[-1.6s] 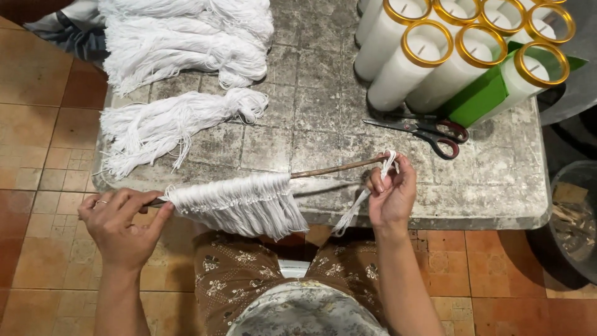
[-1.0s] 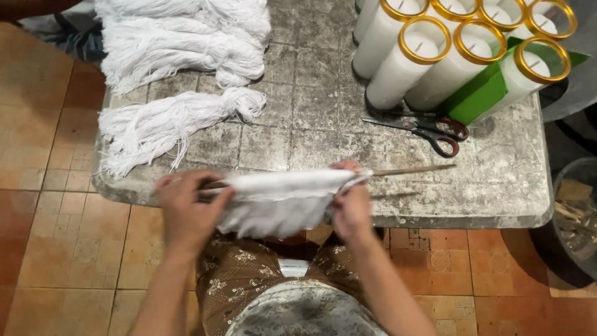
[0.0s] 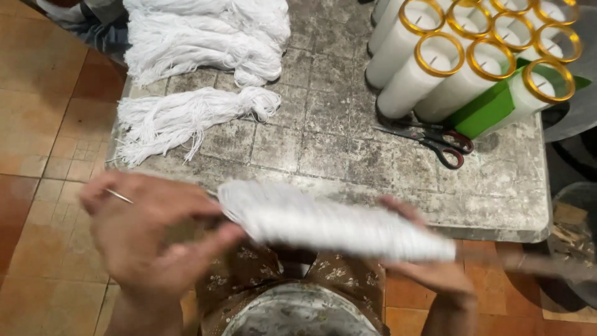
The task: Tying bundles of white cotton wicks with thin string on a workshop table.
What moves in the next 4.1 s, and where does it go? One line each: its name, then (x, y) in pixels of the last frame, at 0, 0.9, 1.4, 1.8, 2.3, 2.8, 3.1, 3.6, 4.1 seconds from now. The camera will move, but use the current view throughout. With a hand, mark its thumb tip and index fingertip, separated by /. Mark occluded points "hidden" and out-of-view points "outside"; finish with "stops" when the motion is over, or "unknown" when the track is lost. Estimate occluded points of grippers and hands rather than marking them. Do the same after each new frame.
wooden stick strung with white wicks: (340, 229) (337, 177) (325, 180) stops
slim bundle of white cotton wicks: (191, 114) (191, 114) (180, 130) (177, 139) (174, 140) stops
thin white cotton string: hidden hidden hidden hidden (247, 238) (280, 175) (298, 158) (227, 170) (222, 168)
left hand: (234, 220)/(215, 213) (307, 132)/(298, 126) (220, 140)/(213, 130) (227, 155)/(221, 143) (220, 147)/(226, 131) (272, 177)/(291, 164) (223, 164)/(235, 154) (211, 172)/(211, 167) (214, 172)/(220, 165)
right hand: (379, 263)/(385, 203) (356, 238)/(368, 236) (284, 161)/(287, 141) (252, 162)/(248, 156) (263, 255)/(279, 250) (275, 157)/(282, 142) (364, 141)/(368, 136) (243, 178)/(243, 170) (231, 168)/(242, 161)

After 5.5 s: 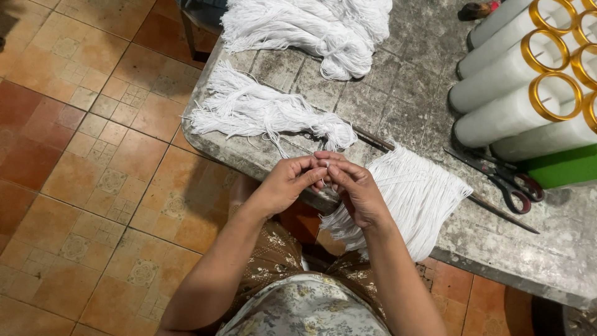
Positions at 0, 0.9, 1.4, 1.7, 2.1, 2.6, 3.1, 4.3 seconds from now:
thin white cotton string: (326, 172) (354, 157) (368, 158) (330, 154) (321, 162) (319, 159) (337, 162) (383, 170)
left hand: (324, 170)/(324, 179) (268, 131)/(273, 141) (298, 154)/(300, 151) (307, 148)/(305, 149) (315, 161)/(311, 161) (317, 162)/(317, 144) (348, 169)/(344, 175) (383, 162)/(374, 164)
right hand: (329, 162)/(321, 160) (466, 138)/(464, 137) (458, 141)/(456, 139) (382, 168)/(393, 152) (324, 178)/(330, 154) (323, 170)/(324, 165) (332, 172)/(337, 159) (386, 172)/(385, 172)

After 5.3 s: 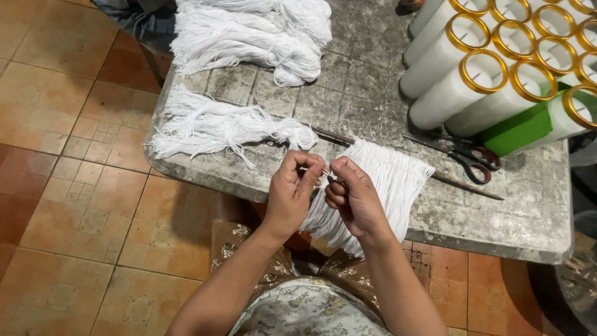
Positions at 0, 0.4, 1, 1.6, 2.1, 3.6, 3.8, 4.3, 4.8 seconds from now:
slim bundle of white cotton wicks: (226, 126) (226, 126) (226, 126) (226, 126) (226, 126) (226, 126) (226, 126) (219, 127) (212, 130)
thin white cotton string: (328, 173) (317, 174) (323, 180) (323, 175) (345, 172) (313, 142) (313, 138) (355, 226) (424, 137)
thin white cotton string: hidden hidden hidden hidden hidden hidden hidden (294, 196) (349, 162)
left hand: (318, 163)/(319, 168) (304, 159)/(297, 156) (318, 180)/(311, 169) (317, 182)/(319, 172) (327, 197)/(324, 194) (269, 146)/(273, 143) (270, 148)/(274, 143) (271, 138)/(279, 130) (297, 174)/(316, 159)
right hand: (333, 162)/(340, 176) (329, 176)/(327, 179) (334, 168)/(318, 178) (319, 189)/(328, 204) (369, 153)/(335, 132) (291, 143)/(295, 141) (286, 147)/(293, 141) (336, 257)/(337, 260) (374, 156)/(388, 145)

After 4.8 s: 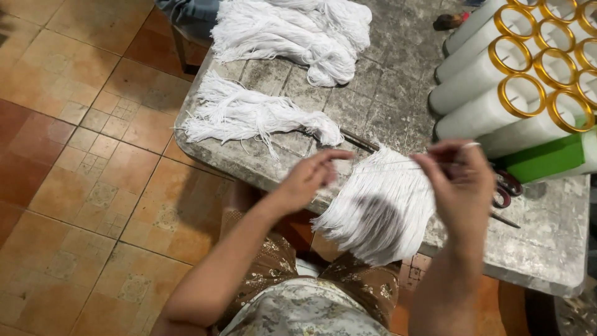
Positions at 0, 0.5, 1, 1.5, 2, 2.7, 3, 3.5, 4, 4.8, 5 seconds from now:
thin white cotton string: (469, 147) (448, 160) (331, 165) (331, 165) (346, 168) (469, 150) (422, 154) (362, 155) (354, 163) (377, 159) (375, 162)
thin white cotton string: (387, 162) (345, 170) (317, 168) (304, 161) (310, 160) (375, 150) (347, 158) (334, 168) (340, 179) (357, 172) (358, 164)
left hand: (332, 168)/(352, 156) (283, 152)/(285, 148) (312, 170)/(307, 171) (284, 159)/(280, 161) (283, 162)/(278, 163) (302, 158)/(311, 162) (302, 152)/(306, 149) (334, 166)/(335, 160) (348, 183)/(346, 181) (362, 194)/(353, 175) (351, 161)/(347, 161)
right hand: (413, 160)/(430, 151) (408, 161)/(415, 159) (321, 172)/(325, 168) (322, 174)/(326, 170) (347, 153)/(337, 171) (449, 139)/(453, 151) (401, 158)/(409, 153) (334, 171)/(340, 161) (325, 178)/(332, 179) (352, 160)/(358, 160) (358, 165)/(358, 167)

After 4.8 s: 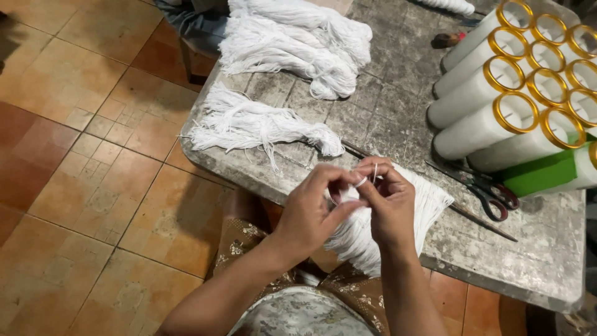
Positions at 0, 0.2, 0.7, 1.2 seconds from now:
left hand: (360, 204)/(352, 186) (351, 173)/(347, 172) (354, 180)/(355, 176) (339, 175)/(335, 169)
right hand: (352, 172)/(357, 172) (357, 177)/(357, 179) (364, 175)/(361, 177) (357, 186)/(357, 189)

